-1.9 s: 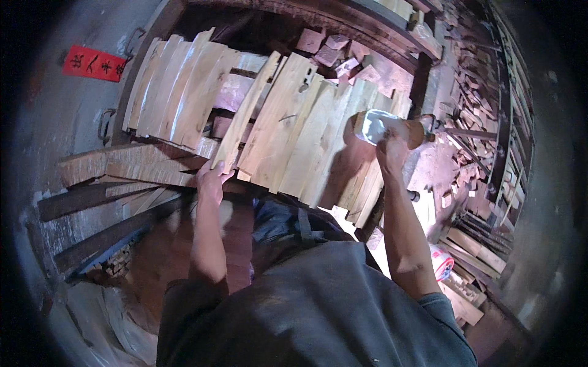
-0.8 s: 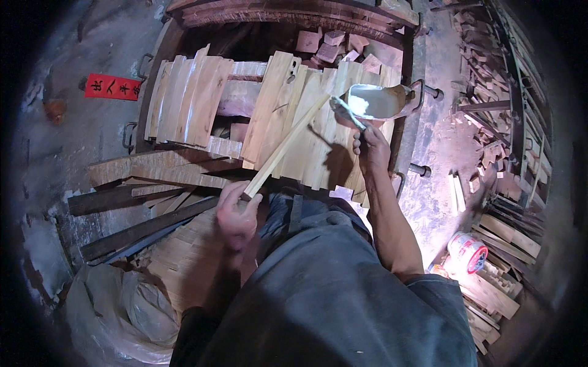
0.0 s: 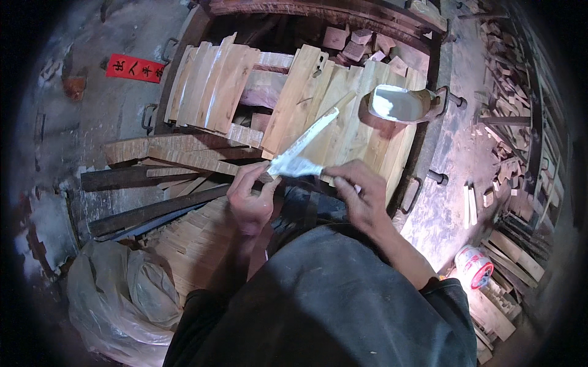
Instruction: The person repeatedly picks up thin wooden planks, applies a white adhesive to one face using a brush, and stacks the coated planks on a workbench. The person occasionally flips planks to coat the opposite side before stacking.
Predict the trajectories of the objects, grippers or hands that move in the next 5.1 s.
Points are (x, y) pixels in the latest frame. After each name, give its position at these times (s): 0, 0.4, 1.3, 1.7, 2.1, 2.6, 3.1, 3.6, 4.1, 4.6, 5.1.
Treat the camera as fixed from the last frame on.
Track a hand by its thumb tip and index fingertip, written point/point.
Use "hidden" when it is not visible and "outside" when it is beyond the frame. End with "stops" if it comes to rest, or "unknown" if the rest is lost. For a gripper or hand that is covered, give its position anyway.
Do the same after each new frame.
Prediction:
glue brush: (308, 169) (352, 102) (379, 104) (388, 102) (390, 112) (346, 120) (357, 103) (265, 169) (331, 120) (267, 166) (301, 139)
thin wooden plank: (311, 134) (302, 136) (301, 137) (295, 135) (290, 136) (288, 138) (287, 134) (287, 131) (280, 138) (281, 132) (280, 133)
left hand: (274, 179)/(267, 165) (267, 180)/(259, 166) (255, 186)/(246, 175) (254, 185)/(249, 173) (251, 184)/(246, 170) (252, 181)/(244, 166) (249, 176)/(242, 163) (243, 174)/(241, 160) (252, 176)/(244, 163) (245, 174)/(242, 161) (248, 172)/(240, 158)
right hand: (336, 181)/(331, 171) (365, 110)/(365, 106) (387, 113)/(384, 103) (396, 112)/(394, 109) (405, 128)/(399, 121) (360, 129)/(359, 124) (364, 110)/(365, 105) (290, 194)/(280, 177) (348, 131)/(346, 124) (301, 174)/(291, 168) (330, 144)/(324, 140)

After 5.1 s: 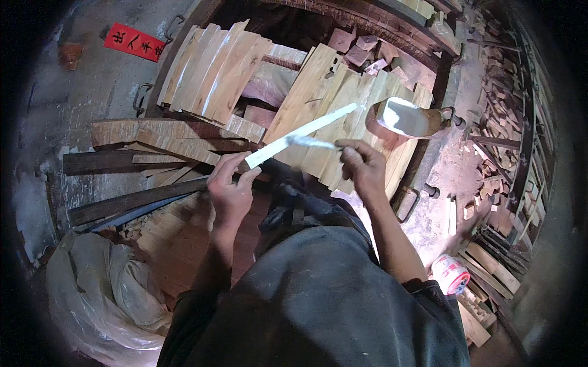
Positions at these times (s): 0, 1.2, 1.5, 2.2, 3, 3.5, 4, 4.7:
glue brush: (314, 142) (380, 107) (367, 114) (360, 108) (378, 139) (435, 187) (448, 207) (489, 173)
thin wooden plank: (300, 134) (260, 81) (255, 78) (256, 68) (255, 82) stops
thin wooden plank: (321, 107) (321, 107) (321, 107) (321, 107) (321, 107) (333, 115) (343, 125) (359, 129)
left hand: (255, 171)/(248, 155) (241, 126)/(244, 129) (246, 128)/(235, 121) (261, 95)/(261, 82) (295, 120)/(287, 103) (335, 151)/(325, 128) (336, 179)/(327, 156) (360, 207)/(344, 202)
right hand: (345, 150)/(337, 146) (397, 120)/(396, 115) (386, 127)/(385, 122) (377, 120)/(377, 116) (397, 158)/(396, 151) (449, 208)/(448, 200) (458, 226)/(457, 218) (497, 187)/(496, 179)

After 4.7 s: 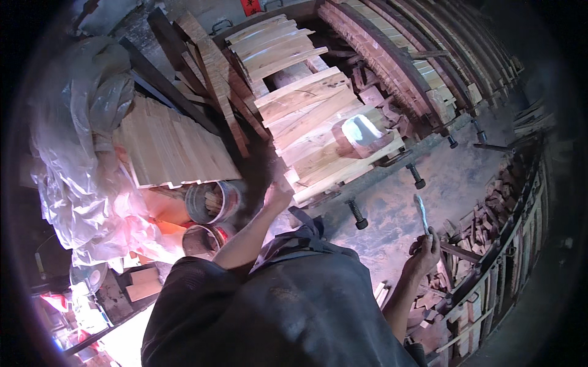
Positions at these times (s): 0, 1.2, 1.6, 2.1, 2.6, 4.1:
glue brush: (424, 217) (411, 122) (376, 124) (348, 137) hidden (360, 153)
plastic glue container: (364, 134) (364, 134) (355, 147) (345, 147) (344, 145) (346, 161)
thin wooden plank: (313, 119) (313, 119) (313, 119) (313, 119) (313, 119) (332, 136)
left hand: (291, 191)/(283, 183) (394, 154)/(372, 139) (350, 169)/(351, 155) (355, 159)/(337, 146) (355, 158)/(334, 142) (302, 168)/(291, 164)
right hand: (428, 235)/(430, 228) (429, 131)/(425, 129) (388, 123)/(384, 119) (345, 160)/(339, 154) (351, 165)/(350, 163) (369, 140)/(369, 146)

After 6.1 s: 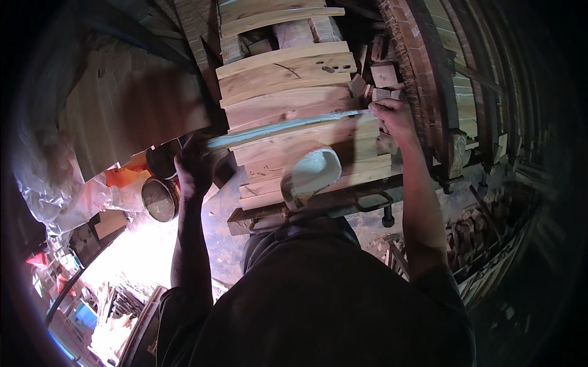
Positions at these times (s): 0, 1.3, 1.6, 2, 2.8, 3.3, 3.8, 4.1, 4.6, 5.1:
glue brush: (356, 112) (203, 147) (258, 122) (292, 126) (373, 123) (346, 119) (223, 133) (278, 115) (328, 171) (342, 167)
thin wooden plank: (289, 128) (281, 130) (268, 134) (274, 133) (279, 123) (276, 122) (268, 127) (262, 121) (280, 42) (287, 36)
left hand: (221, 151)/(215, 140) (232, 152)/(222, 141) (234, 151)/(223, 146) (227, 153)/(220, 144) (214, 145)/(213, 137) (210, 141)/(211, 131) (228, 143)/(218, 134) (220, 140)/(216, 132) (229, 62)/(230, 59) (245, 50)/(241, 45)
right hand: (370, 106)/(370, 108) (238, 127)/(236, 134) (292, 120)/(285, 130) (328, 132)/(314, 136) (390, 132)/(384, 130) (366, 117)/(360, 119) (253, 117)/(256, 122) (317, 111)/(302, 117) (355, 170)/(348, 177) (369, 168)/(360, 174)

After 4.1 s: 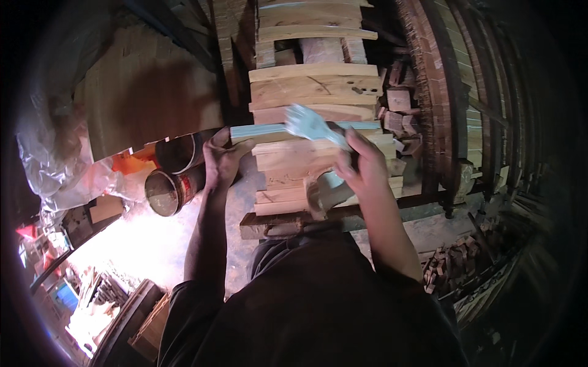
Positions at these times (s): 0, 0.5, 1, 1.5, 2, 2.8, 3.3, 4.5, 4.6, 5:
glue brush: (317, 128) (348, 187) (360, 185) (364, 179) (367, 180) (369, 179) (386, 161) (359, 156) (337, 151) (293, 146)
thin wooden plank: (299, 131) (318, 56) (323, 51) (319, 44) stops
thin wooden plank: (326, 115) (326, 115) (326, 115) (326, 115) (326, 115) (318, 118) (318, 124) (313, 136) (313, 137) (318, 138)
left hand: (252, 142)/(250, 134) (265, 67)/(266, 64) (279, 57)/(277, 52) (318, 56)/(320, 52) (315, 59)/(316, 55) (295, 127)/(297, 112) (247, 138)/(255, 126) (251, 148)/(251, 135) (251, 149)/(252, 134) (246, 151)/(250, 135)
right hand: (353, 131)/(339, 134) (373, 189)/(366, 195) (385, 189)/(376, 194) (390, 182)/(379, 185) (392, 187)/(383, 193) (394, 185)/(382, 193) (407, 176)/(397, 177) (386, 169)/(378, 167) (368, 159)/(361, 157) (321, 149)/(318, 147)

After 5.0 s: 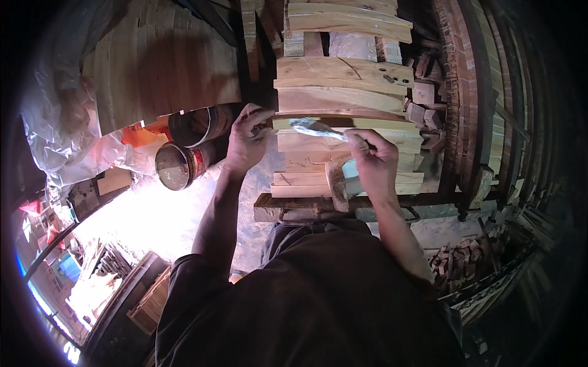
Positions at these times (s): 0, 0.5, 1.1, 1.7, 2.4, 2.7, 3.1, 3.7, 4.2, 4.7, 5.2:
glue brush: (322, 130) (394, 128) (390, 132) (356, 130) (365, 176) (365, 165) (376, 175) (384, 138) (396, 132) (407, 134) (378, 139)
thin wooden plank: (347, 124) (339, 123) (347, 127) (340, 127) (331, 125) (335, 124) (331, 122) (332, 124) (337, 126) stops
left hand: (268, 130)/(274, 114) (268, 138)/(268, 121) (271, 143)/(271, 125) (269, 144)/(268, 125) (253, 150)/(252, 136) (257, 150)/(255, 133) (252, 147)/(250, 138) (250, 146)/(248, 139) (257, 148)/(252, 138) (256, 153)/(255, 135) (266, 151)/(262, 146)
right hand: (351, 136)/(348, 134) (411, 136)/(410, 134) (400, 155)/(398, 145) (376, 144)/(375, 137) (367, 179)/(368, 173) (357, 182)/(357, 176) (402, 177)/(395, 182) (400, 150)/(396, 145) (399, 152)/(399, 142) (412, 146)/(413, 140) (392, 159)/(391, 149)

